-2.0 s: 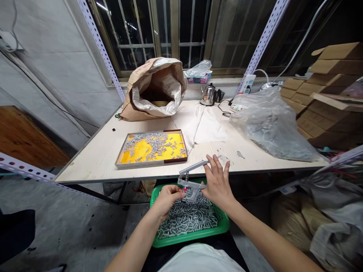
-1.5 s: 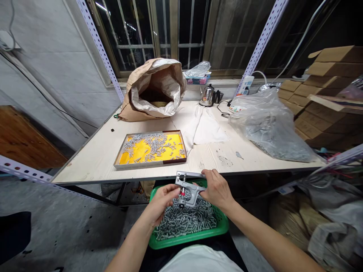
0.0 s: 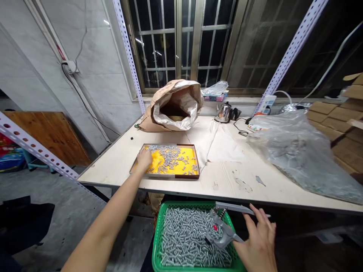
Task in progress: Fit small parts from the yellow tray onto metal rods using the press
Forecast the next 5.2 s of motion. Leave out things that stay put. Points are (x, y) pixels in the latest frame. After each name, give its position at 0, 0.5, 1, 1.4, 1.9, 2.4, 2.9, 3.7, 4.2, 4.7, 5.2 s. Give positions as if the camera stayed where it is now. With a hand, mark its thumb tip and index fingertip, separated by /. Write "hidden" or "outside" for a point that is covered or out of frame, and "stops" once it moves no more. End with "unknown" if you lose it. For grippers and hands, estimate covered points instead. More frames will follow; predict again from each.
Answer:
grey metal hand press pliers with red die: (225, 226) (216, 205) (201, 211) (199, 214) (199, 215) (199, 216) (197, 216) (196, 216) (215, 227) (214, 219) (205, 205)
small silver metal part: hidden (182, 191) (192, 219) (189, 222) (189, 226) (189, 226) (188, 227) (187, 223) hidden hidden hidden
left hand: (151, 155)/(154, 155) (182, 187)/(181, 185) (196, 223)/(189, 220) (192, 227)/(189, 226) (190, 233)/(188, 228) (192, 233)/(189, 228) (195, 234)/(193, 227) (194, 227)/(187, 234) (178, 206)/(177, 206) (158, 159)/(158, 162) (195, 213)/(192, 216)
right hand: (233, 227)/(241, 215) (223, 205)/(228, 192) (213, 209)/(210, 192) (213, 216)/(210, 194) (213, 219)/(209, 195) (214, 216)/(209, 195) (210, 210)/(208, 201) (206, 210)/(208, 200) (227, 224)/(227, 206) (224, 217)/(225, 202) (222, 206)/(216, 188)

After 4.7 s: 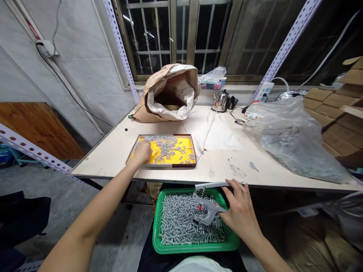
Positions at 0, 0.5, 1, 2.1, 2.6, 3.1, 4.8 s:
grey metal hand press pliers with red die: (210, 203) (202, 192) (200, 193) (189, 183) (194, 187) (233, 193) (231, 196)
small silver metal part: hidden (189, 198) (189, 202) (182, 189) (179, 195) hidden hidden
left hand: (154, 150)/(154, 153) (192, 199)/(189, 202) (191, 204)/(190, 207) (183, 190)/(186, 196) (177, 193)/(177, 198) (203, 228)/(197, 213) (184, 179)/(191, 173)
right hand: (220, 201)/(221, 187) (217, 191)/(213, 175) (216, 193)/(212, 175) (197, 182)/(200, 172) (208, 185)/(211, 169) (238, 193)/(248, 182) (232, 196)/(244, 186)

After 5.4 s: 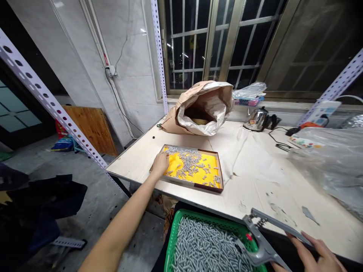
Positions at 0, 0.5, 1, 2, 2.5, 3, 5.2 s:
grey metal hand press pliers with red die: (262, 242) (254, 235) (251, 241) (251, 242) (228, 223) (226, 237) hidden
small silver metal part: hidden hidden hidden (177, 152) (212, 225) (214, 245) hidden
left hand: (170, 158)/(170, 157) (173, 159)/(172, 156) (175, 155)/(174, 151) (179, 155)/(180, 153) (218, 232)/(212, 229) (219, 255)/(214, 250) (181, 154)/(183, 155)

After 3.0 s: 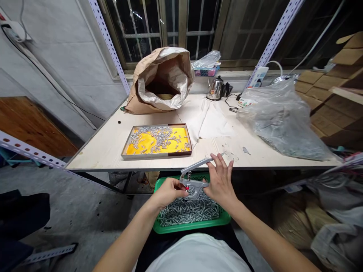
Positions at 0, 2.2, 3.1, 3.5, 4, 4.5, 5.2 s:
small silver metal part: hidden hidden (185, 188) (187, 191) (184, 185) (181, 184) (175, 186)
left hand: (190, 195)/(187, 194) (150, 132)/(153, 133) (189, 191)/(185, 192) (188, 195)/(186, 195) (185, 187)/(185, 180) (181, 182)/(184, 190) (179, 191)/(178, 195)

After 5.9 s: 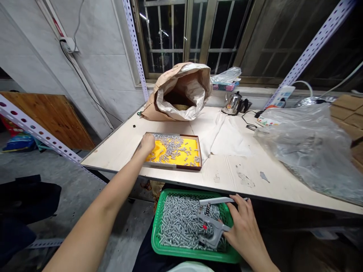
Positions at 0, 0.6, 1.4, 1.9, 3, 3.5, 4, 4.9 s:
grey metal hand press pliers with red die: (215, 223) (205, 198) (202, 205) (201, 203) (197, 205) (202, 211) (221, 226) (212, 194)
small silver metal part: hidden (193, 199) (193, 210) (192, 209) (185, 210) (189, 217) hidden hidden
left hand: (158, 137)/(156, 136) (197, 202)/(191, 195) (194, 215)/(190, 184) (194, 213)/(186, 184) (185, 211)/(185, 217) (189, 221)/(188, 224) (182, 218)/(182, 218) (189, 186)/(186, 186)
right hand: (222, 218)/(224, 203) (218, 197)/(218, 181) (216, 206)/(217, 186) (213, 198)/(216, 187) (206, 201)/(212, 189) (210, 211)/(219, 191) (226, 219)/(235, 199) (223, 193)/(228, 177)

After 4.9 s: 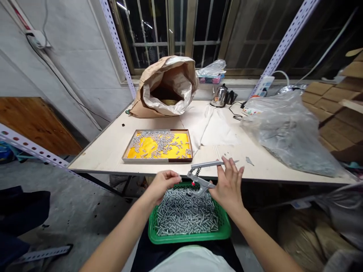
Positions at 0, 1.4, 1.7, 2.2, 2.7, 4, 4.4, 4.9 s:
grey metal hand press pliers with red die: (203, 181) (191, 181) (181, 187) (194, 191) (209, 198) (195, 193) stops
small silver metal part: (180, 177) (170, 182) (172, 193) (167, 192) hidden hidden hidden hidden
left hand: (181, 176)/(178, 177) (171, 182)/(175, 187) (173, 190)/(175, 198) (169, 197)/(168, 205) (146, 141)/(143, 141) (187, 202)/(184, 204) (187, 205)/(186, 206) (188, 206)/(184, 206)
right hand: (213, 180)/(216, 165) (202, 181)/(201, 181) (190, 177)/(193, 175) (203, 187)/(205, 174) (218, 195)/(219, 181) (207, 189)/(205, 174) (209, 192)/(205, 174) (206, 188)/(204, 177)

